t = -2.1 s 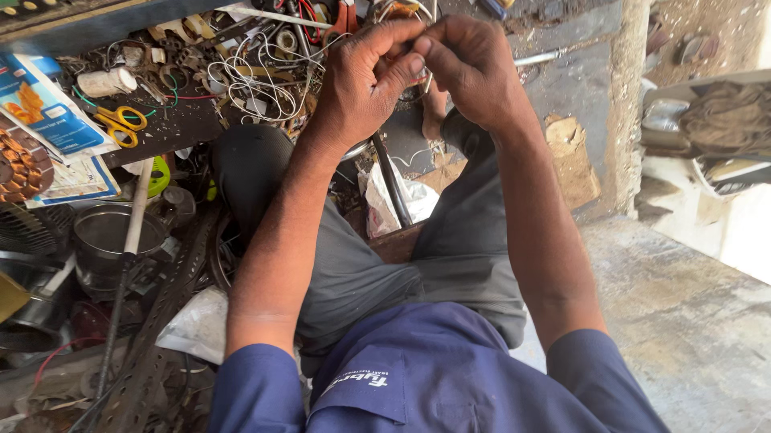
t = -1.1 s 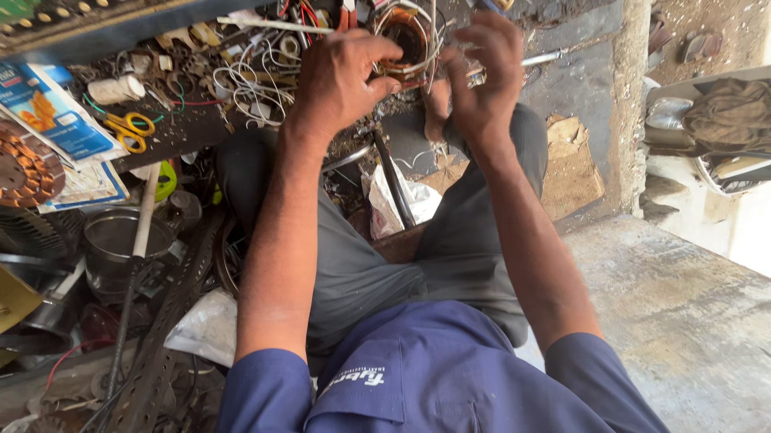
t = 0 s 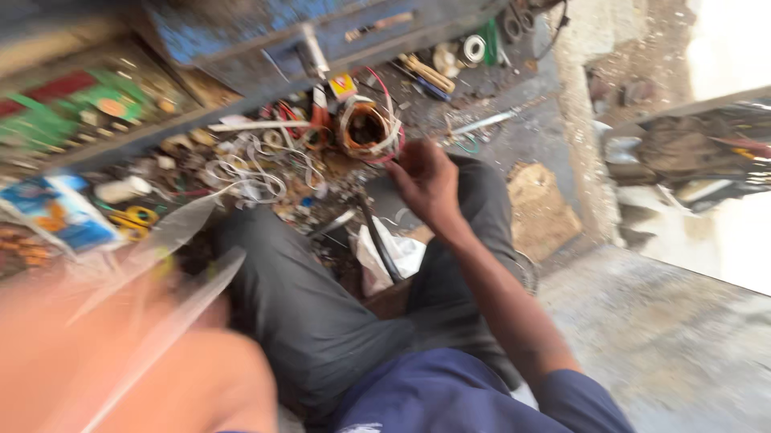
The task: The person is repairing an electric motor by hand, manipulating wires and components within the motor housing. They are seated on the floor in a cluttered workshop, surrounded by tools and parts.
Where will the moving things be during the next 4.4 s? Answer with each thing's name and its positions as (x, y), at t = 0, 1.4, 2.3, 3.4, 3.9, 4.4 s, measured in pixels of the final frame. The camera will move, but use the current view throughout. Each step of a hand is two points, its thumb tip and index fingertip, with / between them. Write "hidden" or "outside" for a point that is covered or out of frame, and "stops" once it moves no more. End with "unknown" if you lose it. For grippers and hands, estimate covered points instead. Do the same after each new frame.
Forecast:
white binding string: (241, 186) (278, 154) (256, 168) (258, 177) stops
left hand: (340, 211)/(332, 203) (353, 187)/(343, 171) (376, 114)/(382, 109) (377, 122)/(392, 114) stops
right hand: (392, 163)/(407, 149) (389, 157)/(392, 158) (391, 139)/(394, 128) (410, 139)/(408, 127) (393, 157)/(391, 148) (393, 162)/(395, 147)

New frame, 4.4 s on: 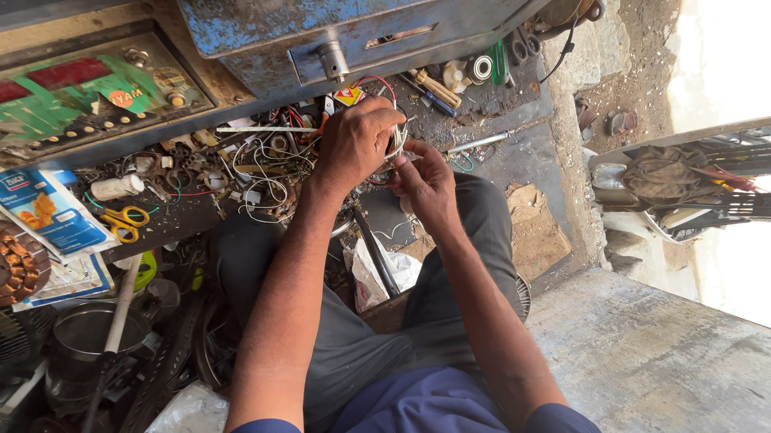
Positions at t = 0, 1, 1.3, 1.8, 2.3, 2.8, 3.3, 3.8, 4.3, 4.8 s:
white binding string: (263, 174) (280, 136) (260, 175) (254, 173) stops
left hand: (391, 124)/(401, 116) (309, 105)/(316, 93) (344, 95)/(344, 92) (372, 136)/(372, 125) (339, 109)/(350, 103) (359, 156)/(362, 144) (358, 126)/(356, 117) (356, 115)/(355, 109) (360, 114)/(364, 104) (361, 112)/(367, 107)
right hand: (399, 164)/(401, 149) (396, 140)/(400, 127) (396, 138)/(418, 112) (384, 137)/(386, 137) (394, 125)/(408, 110) (379, 163)/(374, 147) (399, 134)/(411, 109) (423, 124)/(429, 110) (394, 120)/(398, 103) (386, 116)/(386, 103)

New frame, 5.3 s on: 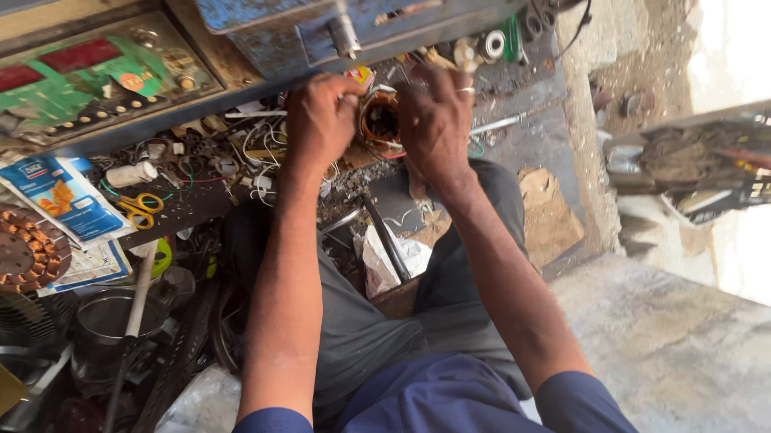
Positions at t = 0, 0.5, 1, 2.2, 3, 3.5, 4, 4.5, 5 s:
left hand: (353, 97)/(360, 92) (366, 107)/(370, 99) (367, 104)/(367, 98) (379, 84)/(381, 68) (379, 91)/(383, 76) (366, 83)/(367, 74) (362, 100)/(363, 98) stops
right hand: (400, 102)/(398, 89) (386, 117)/(376, 104) (386, 95)/(385, 88) (443, 127)/(462, 103) (425, 94)/(426, 58) (425, 99)/(423, 83) (431, 90)/(430, 78) (438, 147)/(440, 136) (410, 159)/(402, 149)

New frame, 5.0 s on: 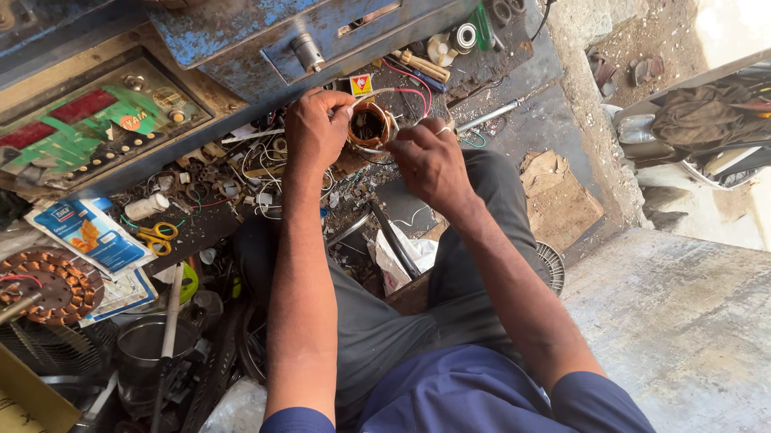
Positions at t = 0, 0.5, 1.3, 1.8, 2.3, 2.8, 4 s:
left hand: (349, 108)/(349, 101) (345, 142)/(344, 109) (364, 157)/(347, 111) (357, 149)/(354, 139) (361, 148)/(361, 159) (368, 157)/(366, 152) (361, 159)/(356, 153)
right hand: (396, 154)/(386, 145) (393, 155)/(378, 144) (377, 139)/(382, 125) (367, 86)/(372, 85) (409, 83)/(413, 75) (395, 155)/(394, 143) (393, 105)/(399, 100)

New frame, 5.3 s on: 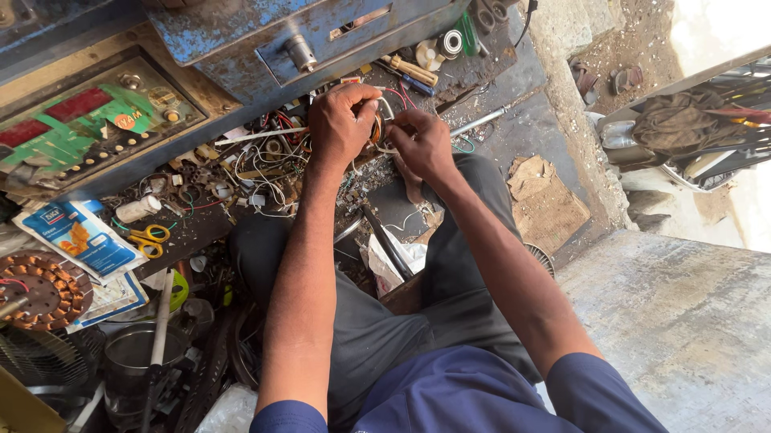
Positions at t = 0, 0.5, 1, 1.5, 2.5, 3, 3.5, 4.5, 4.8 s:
left hand: (374, 99)/(376, 91) (356, 91)/(356, 77) (352, 101)/(358, 82) (357, 103)/(352, 93) (352, 89)/(352, 77) (348, 97)/(354, 92) stops
right hand: (393, 129)/(395, 126) (391, 86)/(389, 80) (380, 82)/(377, 71) (369, 109)/(372, 76) (367, 106)/(370, 95) (366, 104)/(366, 89) (391, 102)/(384, 101) (376, 99)/(368, 84) (365, 99)/(360, 88)

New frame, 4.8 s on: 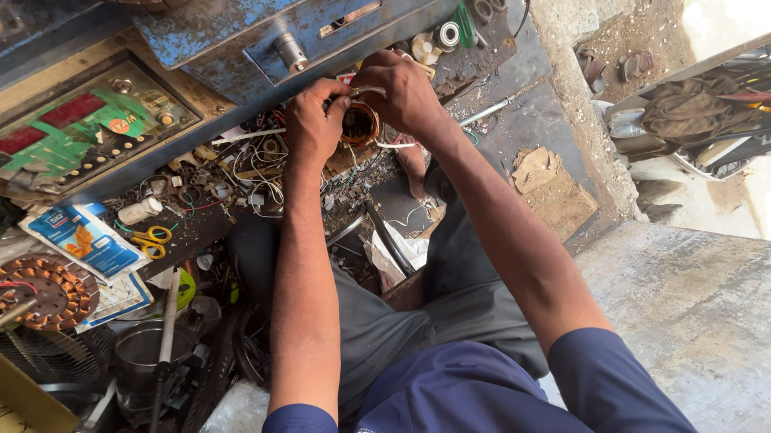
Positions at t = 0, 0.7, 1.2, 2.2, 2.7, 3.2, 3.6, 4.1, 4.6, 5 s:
left hand: (348, 97)/(346, 89) (339, 91)/(335, 83) (330, 97)/(327, 89) (333, 105)/(327, 95) (334, 104)/(333, 96) (360, 108)/(344, 91) (356, 100)/(351, 93) (357, 98)/(356, 91) (351, 102)/(351, 90) (341, 99)/(340, 96)
right hand: (359, 98)/(353, 87) (361, 96)/(357, 82) (365, 95)/(364, 80) (357, 101)/(346, 90) (369, 88)/(358, 77) (361, 92)/(364, 84) (375, 97)/(375, 88) (376, 106)/(377, 89) (378, 110)/(375, 100) (376, 102)/(374, 93)

